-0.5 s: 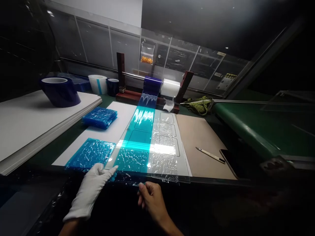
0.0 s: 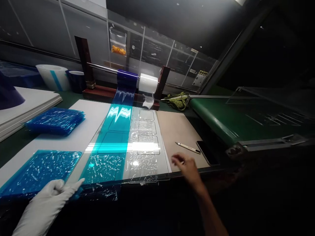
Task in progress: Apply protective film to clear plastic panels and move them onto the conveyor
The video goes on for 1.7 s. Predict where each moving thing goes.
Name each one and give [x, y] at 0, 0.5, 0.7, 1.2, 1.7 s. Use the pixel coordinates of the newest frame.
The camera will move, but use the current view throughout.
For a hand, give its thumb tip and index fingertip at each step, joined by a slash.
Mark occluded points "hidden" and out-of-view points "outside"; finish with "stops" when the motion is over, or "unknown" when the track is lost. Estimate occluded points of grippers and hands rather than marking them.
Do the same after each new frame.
slim utility knife: [188, 147] [186, 145] [174, 150] [146, 147] [165, 147]
right hand: [172, 158]/[170, 160] [185, 143]/[183, 147] [172, 149]/[170, 149] [139, 147]/[139, 151] [159, 147]/[158, 151]

